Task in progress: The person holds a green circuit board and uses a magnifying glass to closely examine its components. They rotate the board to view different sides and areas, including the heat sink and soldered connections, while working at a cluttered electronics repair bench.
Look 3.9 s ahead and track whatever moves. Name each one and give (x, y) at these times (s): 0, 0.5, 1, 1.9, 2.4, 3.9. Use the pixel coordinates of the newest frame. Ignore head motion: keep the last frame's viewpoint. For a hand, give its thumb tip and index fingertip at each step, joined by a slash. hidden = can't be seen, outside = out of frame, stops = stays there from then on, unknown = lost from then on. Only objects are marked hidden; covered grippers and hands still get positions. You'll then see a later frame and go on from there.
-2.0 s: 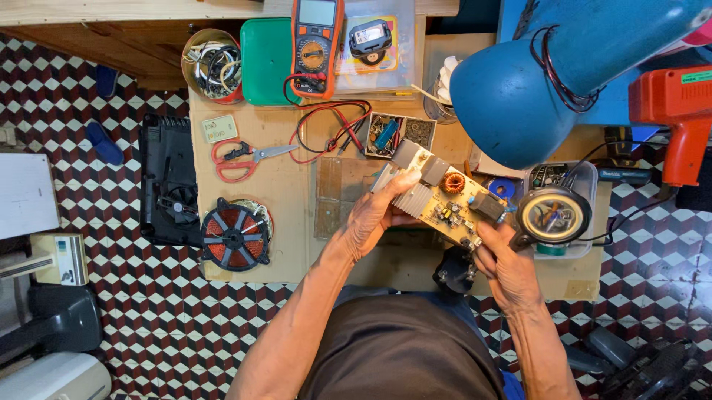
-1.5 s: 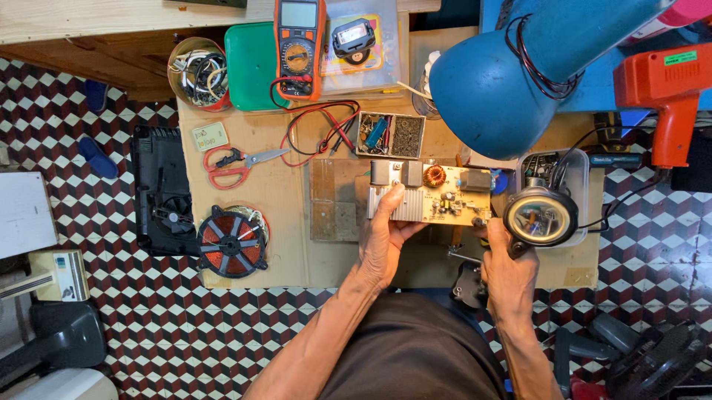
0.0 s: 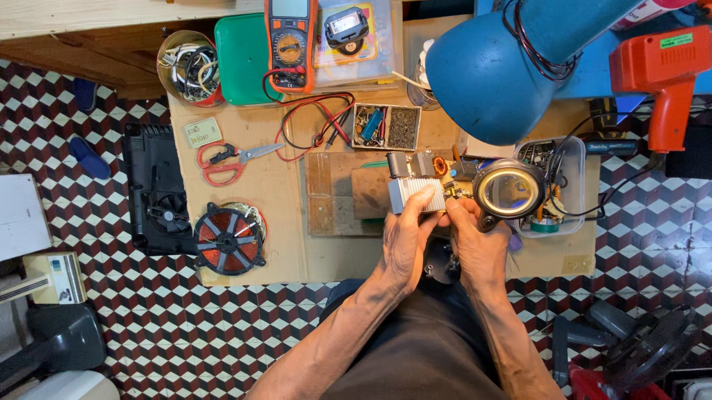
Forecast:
black magnifying glass with stand: (508, 189) (509, 190) (503, 194) (496, 197) (502, 196) (514, 189)
left hand: (425, 194)/(437, 185) (408, 192)/(422, 179) (400, 203)/(416, 188) (406, 206)/(419, 193) (421, 214)/(428, 209) (419, 210)/(428, 207)

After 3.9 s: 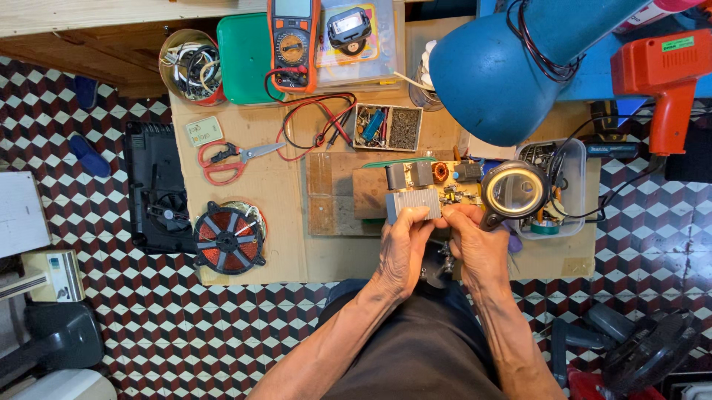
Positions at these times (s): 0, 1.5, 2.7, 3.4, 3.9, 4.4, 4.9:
circuit board with heat sink: (443, 189) (430, 164) (434, 159) (440, 166) (436, 185) (441, 189) (451, 177)
black magnifying glass with stand: (515, 190) (445, 197) (459, 192) (492, 197) (571, 202) (546, 202) (549, 222)
left hand: (420, 210)/(430, 207) (414, 175)/(435, 171) (428, 167)/(449, 167) (421, 171)/(436, 165) (389, 155)/(410, 158) (397, 153)/(417, 162) (423, 189)/(436, 174)
right hand: (449, 209)/(446, 209) (456, 237)/(448, 217) (465, 236)/(453, 220) (489, 243)/(472, 222) (517, 206)/(501, 214) (477, 224)/(477, 229) (478, 230)/(484, 235)

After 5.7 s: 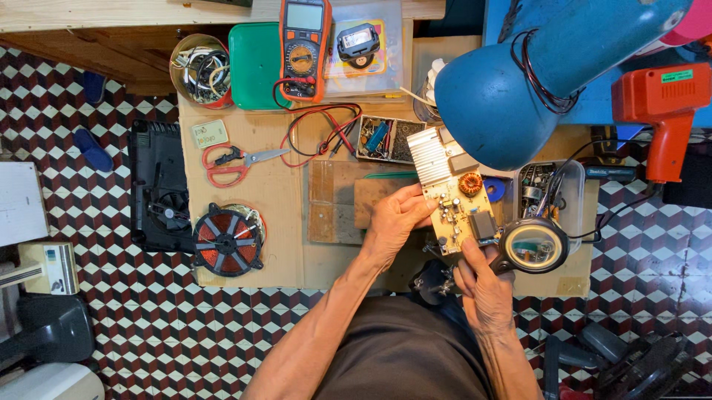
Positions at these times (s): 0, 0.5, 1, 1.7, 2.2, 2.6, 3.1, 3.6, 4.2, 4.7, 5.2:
circuit board with heat sink: (453, 190) (454, 190) (453, 192) (452, 193) (449, 194) (449, 194) (447, 196) (449, 197) (448, 187) (452, 185) (438, 176)
black magnifying glass with stand: (533, 246) (534, 246) (531, 246) (529, 247) (527, 249) (526, 249) (525, 249) (530, 244) (580, 258) (569, 270) (475, 203)
left hand: (431, 202)/(435, 186) (431, 199)/(436, 181) (432, 199)/(436, 184) (431, 197)/(433, 185) (428, 197)/(432, 189) (426, 196)/(432, 191) (425, 197)/(432, 192) (425, 205)/(432, 192) (425, 196)/(434, 179) (426, 190)/(440, 176) (426, 188)/(437, 172)
right hand: (467, 246)/(475, 254) (468, 246)/(474, 254) (465, 247)/(472, 253) (463, 247)/(469, 257) (462, 249)/(470, 258) (460, 249)/(467, 257) (459, 249)/(464, 253) (463, 247)/(471, 255) (534, 274)/(511, 274) (548, 311)/(530, 299) (476, 267)/(462, 250)

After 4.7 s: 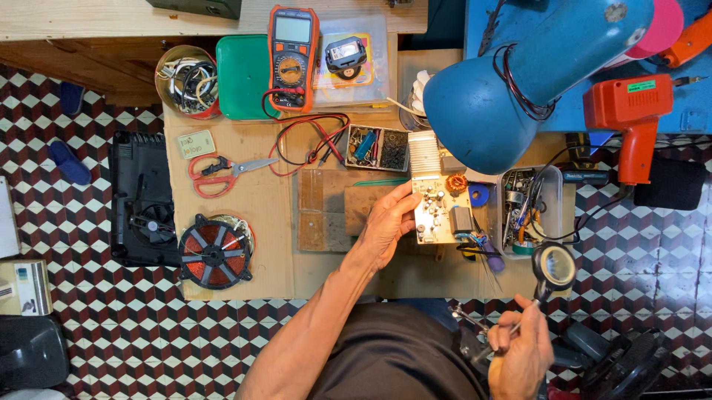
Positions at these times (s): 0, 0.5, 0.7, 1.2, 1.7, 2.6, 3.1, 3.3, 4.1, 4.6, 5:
circuit board with heat sink: (442, 189) (427, 180) (432, 165) (431, 161) (432, 161) (441, 181) stops
black magnifying glass with stand: (554, 267) (465, 204) (436, 201) (433, 194) (435, 192) (440, 190) (439, 190) (440, 190) (446, 187) (437, 189) (441, 184)
left hand: (417, 194)/(429, 180) (417, 192)/(427, 177) (420, 190)/(428, 174) (420, 188)/(430, 172) (424, 184)/(433, 174) (435, 184)/(437, 172) (436, 186)/(435, 173) (435, 185)/(436, 172) (429, 179)/(444, 168) (432, 179)/(443, 178) (430, 177)/(443, 170)
right hand: (537, 307)/(520, 296) (468, 266)/(453, 250) (448, 258)/(447, 234) (448, 249)/(447, 225) (447, 248)/(446, 224) (451, 249)/(450, 224) (451, 249)/(449, 224) stops

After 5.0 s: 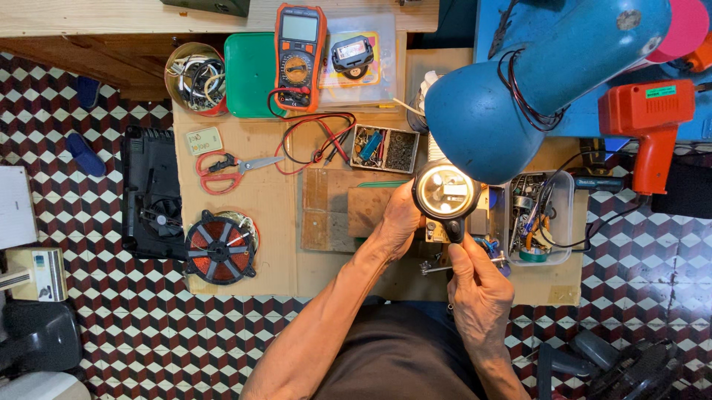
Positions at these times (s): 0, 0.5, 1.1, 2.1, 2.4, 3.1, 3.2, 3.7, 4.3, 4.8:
left hand: (435, 183)/(449, 176) (434, 181)/(448, 174) (429, 183)/(441, 179) (430, 180)/(443, 172) (430, 181)/(443, 172) (428, 176)/(442, 167) (427, 175)/(441, 165) (422, 175)/(442, 166) (432, 180)/(447, 166) (434, 179)/(448, 168)

